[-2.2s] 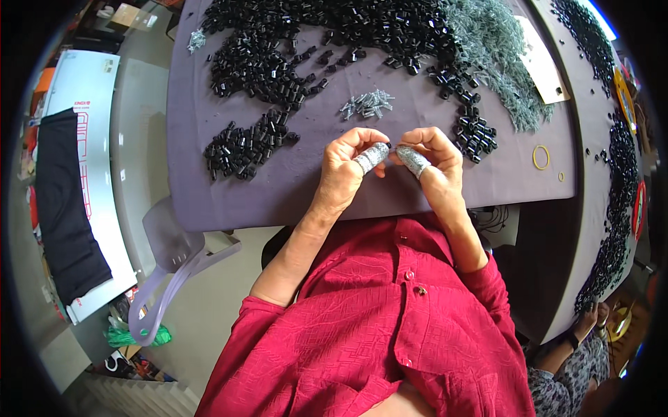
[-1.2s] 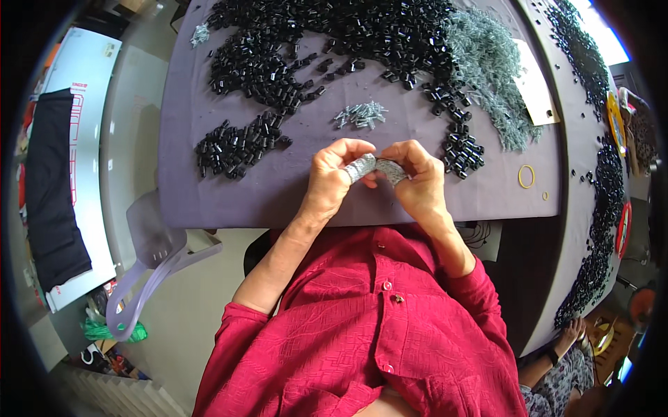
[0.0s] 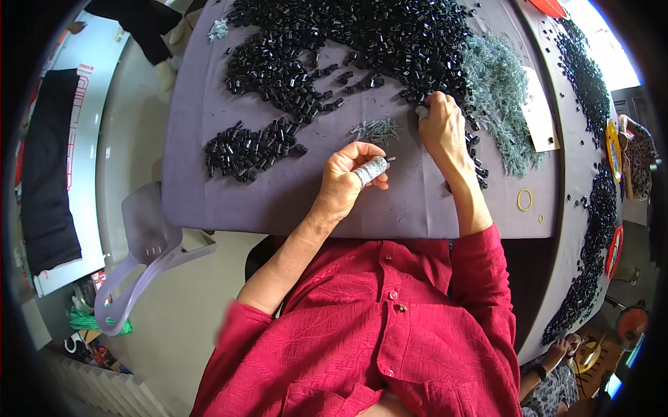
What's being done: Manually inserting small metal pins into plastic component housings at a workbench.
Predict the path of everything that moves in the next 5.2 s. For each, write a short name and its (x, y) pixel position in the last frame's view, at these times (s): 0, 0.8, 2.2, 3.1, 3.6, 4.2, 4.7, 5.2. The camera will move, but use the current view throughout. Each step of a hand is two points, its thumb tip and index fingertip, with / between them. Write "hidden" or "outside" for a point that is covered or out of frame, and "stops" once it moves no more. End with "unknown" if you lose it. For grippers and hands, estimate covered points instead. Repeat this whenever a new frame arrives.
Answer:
left hand: (377, 160)/(382, 154) (382, 164)/(388, 159) (390, 168)/(397, 157) (398, 175)/(398, 177) (396, 179)/(396, 183) (373, 177)/(381, 169) (293, 153)/(293, 142) (291, 156)/(288, 142)
right hand: (429, 114)/(429, 102) (408, 171)/(403, 159) (409, 181)/(404, 164) (414, 187)/(403, 171) (412, 192)/(408, 180) (424, 174)/(418, 165) (440, 113)/(436, 102) (439, 118)/(437, 112)

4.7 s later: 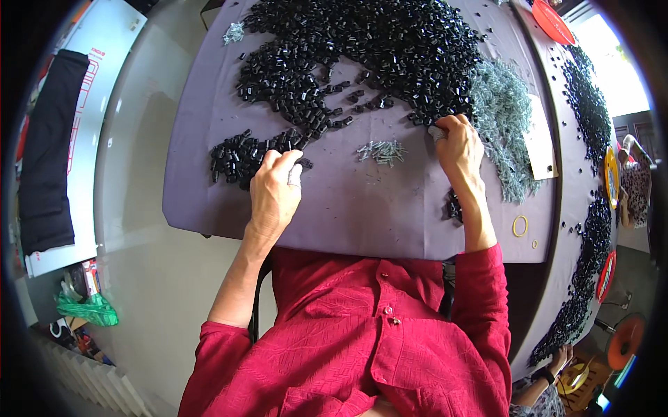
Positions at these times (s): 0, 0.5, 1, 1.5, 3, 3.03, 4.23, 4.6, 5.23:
black plastic housing: hidden hidden hidden hidden (398, 187) (398, 187) hidden hidden (369, 176)
left hand: (297, 166)/(298, 155) (295, 168)/(293, 154) (293, 168)/(290, 155) (362, 158)/(367, 151) (392, 185)/(399, 182) (392, 186)/(399, 182) (395, 185)/(398, 182) (396, 186)/(400, 186) (362, 175)/(366, 172)
right hand: (444, 136)/(441, 125) (442, 141)/(440, 135) (444, 128)/(443, 122) (437, 180)/(436, 164) (406, 197)/(407, 185) (406, 198)/(407, 185) (414, 201)/(407, 185) (415, 205)/(405, 193) (406, 185)/(400, 170)

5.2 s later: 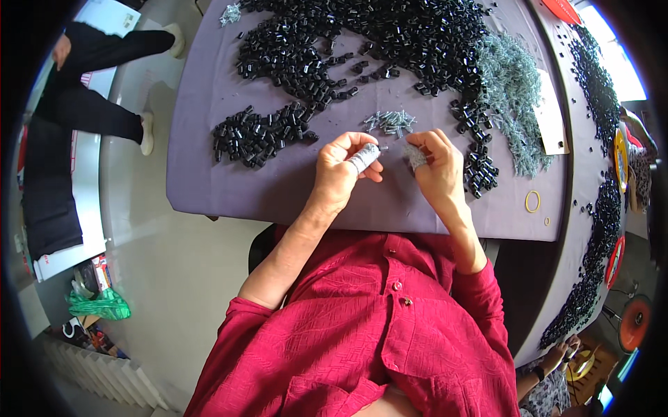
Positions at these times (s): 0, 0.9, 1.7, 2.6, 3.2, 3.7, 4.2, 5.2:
black plastic housing: hidden hidden hidden (386, 143) (381, 155) hidden hidden hidden
left hand: (371, 148)/(376, 144) (373, 148)/(377, 145) (359, 144)/(365, 137) (364, 145)/(370, 141) (369, 155)/(377, 149) (371, 159)/(379, 146) (387, 180)/(383, 176) (389, 177)/(386, 181)
right hand: (417, 157)/(410, 142) (419, 152)/(414, 136) (392, 100)/(378, 88) (399, 157)/(385, 139) (391, 166)/(378, 153) (391, 167)/(386, 153) (392, 183)/(387, 170) (405, 194)/(399, 181)

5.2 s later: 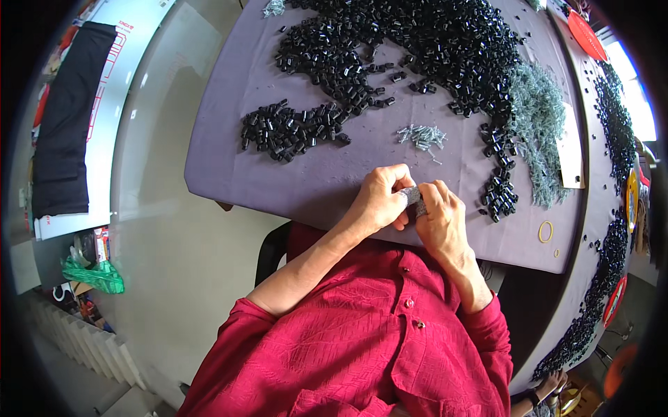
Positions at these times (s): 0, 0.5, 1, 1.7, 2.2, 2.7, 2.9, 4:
small pile of black plastic parts: (290, 129) (290, 129) (290, 129) (290, 129) (290, 129) (272, 127) (261, 125) (253, 127)
left hand: (414, 190)/(410, 194) (413, 193)/(412, 193) (415, 189)/(412, 192) (414, 190)/(412, 193) (351, 147)/(351, 145) (323, 126)/(334, 107) (306, 118)/(312, 105) (314, 117)/(315, 108)
right hand: (427, 209)/(424, 195) (429, 209)/(422, 187) (429, 201)/(421, 187) (429, 200)/(423, 190) (387, 171)/(385, 162) (353, 137)/(353, 125) (325, 129)/(322, 118) (447, 185)/(442, 162)

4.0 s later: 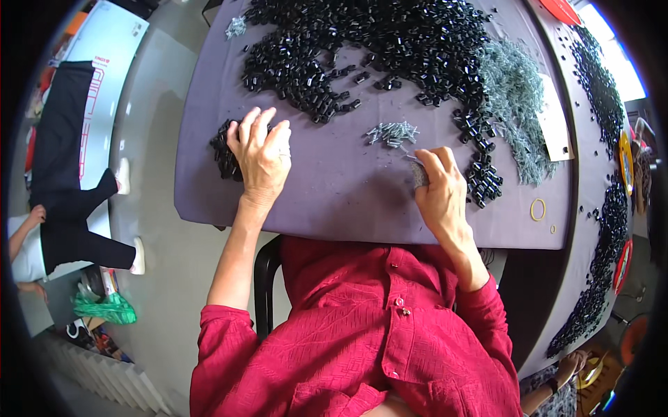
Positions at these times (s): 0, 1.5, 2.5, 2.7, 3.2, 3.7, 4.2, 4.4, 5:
black plastic housing: hidden hidden (396, 177) (389, 171) (370, 156) (375, 155) (379, 155) (380, 158) hidden
left hand: (283, 132)/(283, 123) (366, 59)/(365, 56) (389, 177)/(395, 169) (387, 178)/(395, 170) (359, 157)/(367, 149) (362, 156)/(371, 148) (368, 157)/(374, 147) (370, 160)/(376, 150) (377, 171)/(387, 159)
right hand: (426, 178)/(417, 156) (423, 192)/(421, 173) (407, 191)/(407, 174) (407, 190)/(406, 175) (410, 122)/(400, 110) (392, 88)/(380, 79) (399, 167)/(394, 153) (396, 171)/(389, 155) (403, 177)/(392, 159)

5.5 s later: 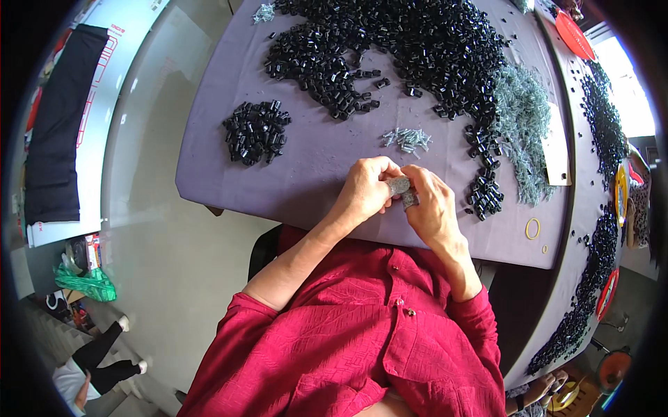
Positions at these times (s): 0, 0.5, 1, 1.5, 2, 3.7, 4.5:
left hand: (398, 182)/(401, 180) (399, 182)/(397, 183) (401, 184)/(403, 183) (278, 119)/(274, 117) (316, 124)/(311, 121) (397, 81)/(399, 75) (402, 82)/(397, 77)
right hand: (414, 198)/(406, 170) (414, 194)/(409, 185) (414, 191)/(416, 186) (405, 196)/(410, 185) (428, 170)/(425, 158) (420, 187)/(423, 172) (424, 187)/(422, 168)

